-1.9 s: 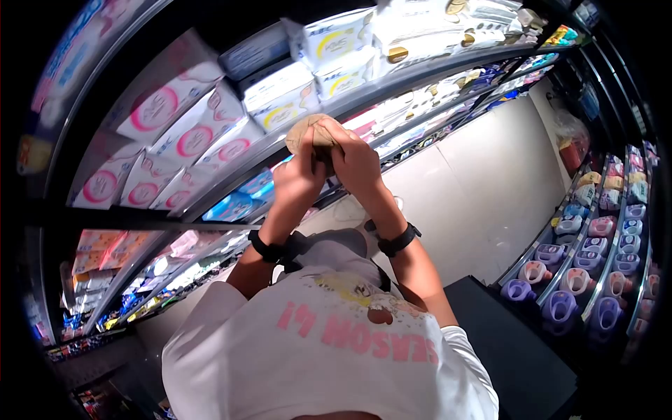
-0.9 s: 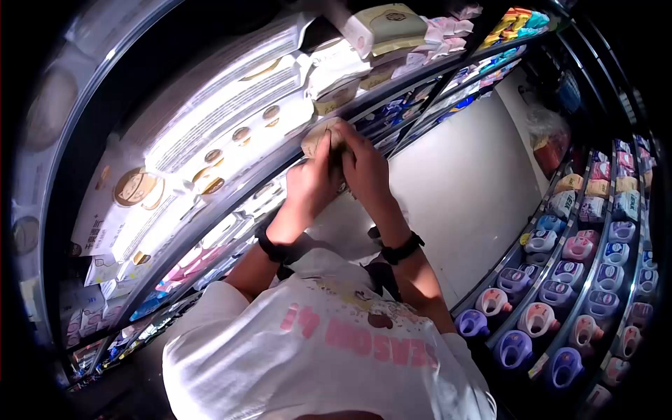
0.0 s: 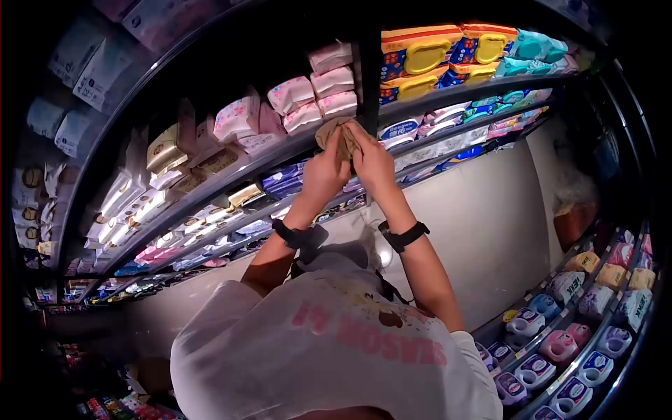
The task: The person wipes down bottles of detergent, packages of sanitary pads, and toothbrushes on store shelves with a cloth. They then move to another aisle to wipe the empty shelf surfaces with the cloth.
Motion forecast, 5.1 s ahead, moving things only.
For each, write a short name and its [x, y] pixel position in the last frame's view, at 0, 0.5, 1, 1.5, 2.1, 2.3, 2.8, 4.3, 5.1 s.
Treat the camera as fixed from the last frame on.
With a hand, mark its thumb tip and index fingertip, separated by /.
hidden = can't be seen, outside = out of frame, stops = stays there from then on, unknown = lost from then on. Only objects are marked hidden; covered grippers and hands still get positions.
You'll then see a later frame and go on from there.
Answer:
tan cleaning cloth: [335, 135] [410, 116] [489, 92] [535, 85] [556, 82] [563, 82] [579, 83] [599, 103] [603, 105]
left hand: [345, 160]/[338, 125] [421, 135]/[410, 107] [496, 113]/[491, 86] [540, 98]/[536, 79] [561, 94]/[556, 78] [567, 93]/[563, 78] [582, 93]/[580, 79] [603, 99]/[595, 88] [603, 105]/[597, 92]
right hand: [360, 147]/[353, 123] [430, 126]/[422, 105] [503, 103]/[500, 86] [543, 92]/[539, 81] [561, 94]/[559, 81] [567, 92]/[566, 80] [583, 93]/[582, 82] [596, 96]/[592, 90] [604, 106]/[600, 93]

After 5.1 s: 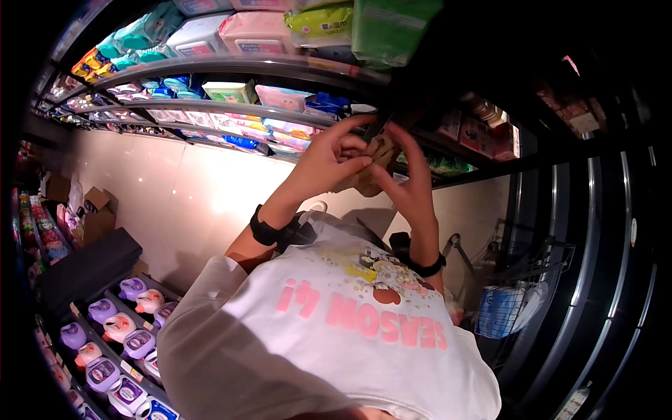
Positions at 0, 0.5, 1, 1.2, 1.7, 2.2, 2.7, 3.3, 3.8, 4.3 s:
tan cleaning cloth: [373, 163] [366, 168] [338, 144] [335, 123] [350, 81] [346, 83] [374, 102] [411, 86] [401, 101] [406, 103]
green plastic wipes package: [391, 29] [391, 29] [391, 29] [391, 29] [391, 29] [391, 29] [391, 29] [391, 29] [402, 16] outside
left hand: [365, 159]/[371, 116] [362, 167]/[358, 151] [306, 122]/[305, 106] [303, 104]/[306, 98] [336, 98]/[335, 84] [321, 106]/[339, 74] [324, 51]/[320, 9] [378, 67]/[354, 11] [358, 88]/[353, 28] [397, 52]/outside
right hand: [371, 166]/[392, 127] [377, 154]/[380, 142] [374, 136]/[388, 121] [366, 133]/[359, 127] [348, 99]/[362, 76] [330, 106]/[354, 81] [369, 98]/[379, 87] [407, 91]/[407, 80] [385, 106]/[400, 89] [380, 112]/[394, 95]

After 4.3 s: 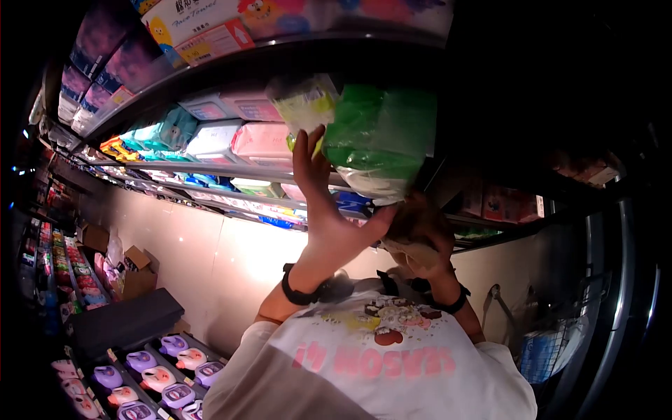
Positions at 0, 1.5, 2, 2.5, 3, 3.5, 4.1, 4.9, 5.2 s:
tan cleaning cloth: [413, 233] [406, 210] [490, 205] [530, 208] [579, 241] [588, 221] [579, 175] [575, 139] [564, 134]
green plastic wipes package: [380, 136] [383, 138] [408, 137] [417, 145] [417, 145] hidden hidden hidden hidden
left hand: [393, 204]/[309, 127] [398, 173]/[330, 148] [423, 150]/[364, 136] [497, 235]/[512, 223] [565, 255]/[578, 230] [581, 254]/[590, 228] [588, 203]/[595, 190] [583, 148]/[579, 134] [574, 135]/[570, 124]
right hand: [389, 245]/[400, 229] [404, 219]/[408, 189] [473, 212]/[496, 187] [524, 213]/[541, 193] [572, 247]/[587, 231] [587, 226]/[595, 215] [577, 182]/[581, 170] [583, 157]/[578, 146] [571, 150]/[566, 140]

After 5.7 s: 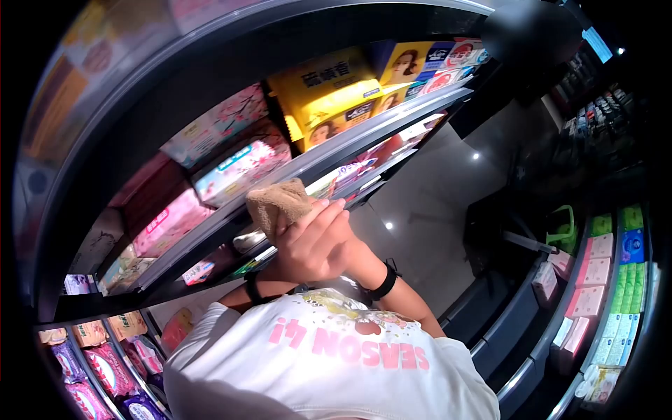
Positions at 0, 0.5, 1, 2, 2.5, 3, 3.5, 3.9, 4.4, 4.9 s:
tan cleaning cloth: [278, 206] [365, 200] [408, 127] [450, 113] [447, 103] [427, 112] [432, 119] stops
left hand: [343, 237]/[343, 213] [430, 221]/[431, 200] [421, 170]/[406, 138] [445, 147]/[438, 113] [448, 132]/[446, 101] [431, 133]/[423, 108] [426, 133]/[428, 107] [423, 138]/[426, 109] stops
right hand: [292, 239]/[284, 212] [371, 219]/[350, 200] [403, 148]/[397, 126] [449, 127]/[449, 95] [447, 120]/[442, 93] [436, 128]/[425, 106] [586, 147]/[601, 139] [602, 136]/[616, 137] [611, 143]/[618, 134] [617, 155]/[621, 140]

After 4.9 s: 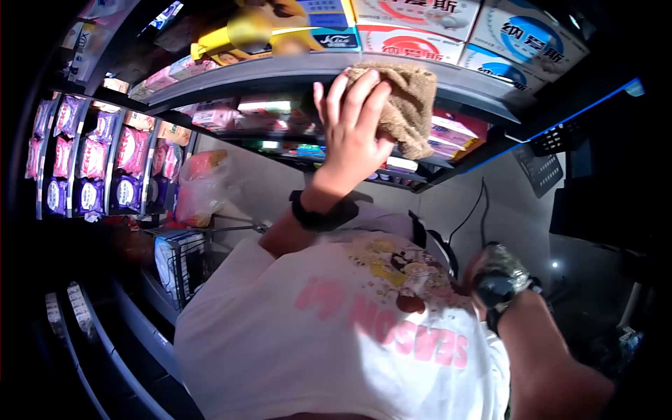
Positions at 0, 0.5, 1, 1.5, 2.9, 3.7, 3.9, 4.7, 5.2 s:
tan cleaning cloth: [399, 105] [397, 106] [529, 153] [552, 116] [529, 127] [502, 152] [499, 151] [504, 155] [539, 154]
left hand: [384, 122]/[387, 83] [379, 121]/[386, 85] [513, 150]/[520, 144] [534, 121]/[551, 114] [521, 141]/[509, 116] [504, 163]/[483, 137] [491, 161]/[481, 139] [493, 162]/[492, 144] [538, 144]/[528, 117]

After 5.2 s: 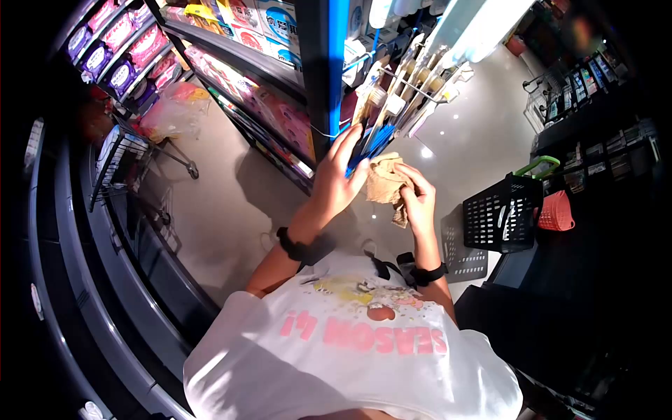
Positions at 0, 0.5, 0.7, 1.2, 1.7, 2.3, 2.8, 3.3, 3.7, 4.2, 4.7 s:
tan cleaning cloth: [386, 184] [412, 181] [424, 173] [391, 187] [398, 136] [392, 131] [413, 134] [415, 165] [399, 207] [386, 170] [367, 210]
toothbrush pack with blue logo: [385, 103] [387, 109] [391, 118] [393, 123] [399, 107] [394, 107] [383, 129] [384, 131] [387, 132] [386, 121] [370, 127]
left hand: [366, 158]/[358, 126] [392, 141]/[391, 117] [394, 159]/[398, 145] [398, 192]/[404, 163] [393, 191]/[395, 171] [383, 189]/[377, 186] [374, 180]/[380, 173] [374, 195]/[382, 177] [379, 193]/[394, 166] [366, 190]/[381, 168] [347, 205]/[376, 167]
right hand: [403, 189]/[394, 166] [427, 187]/[424, 160] [439, 181]/[441, 148] [414, 194]/[399, 173] [395, 140]/[417, 103] [399, 115]/[411, 111] [418, 94]/[415, 96] [425, 140]/[434, 115] [398, 202]/[400, 179] [389, 180]/[390, 148] [372, 219]/[361, 197]

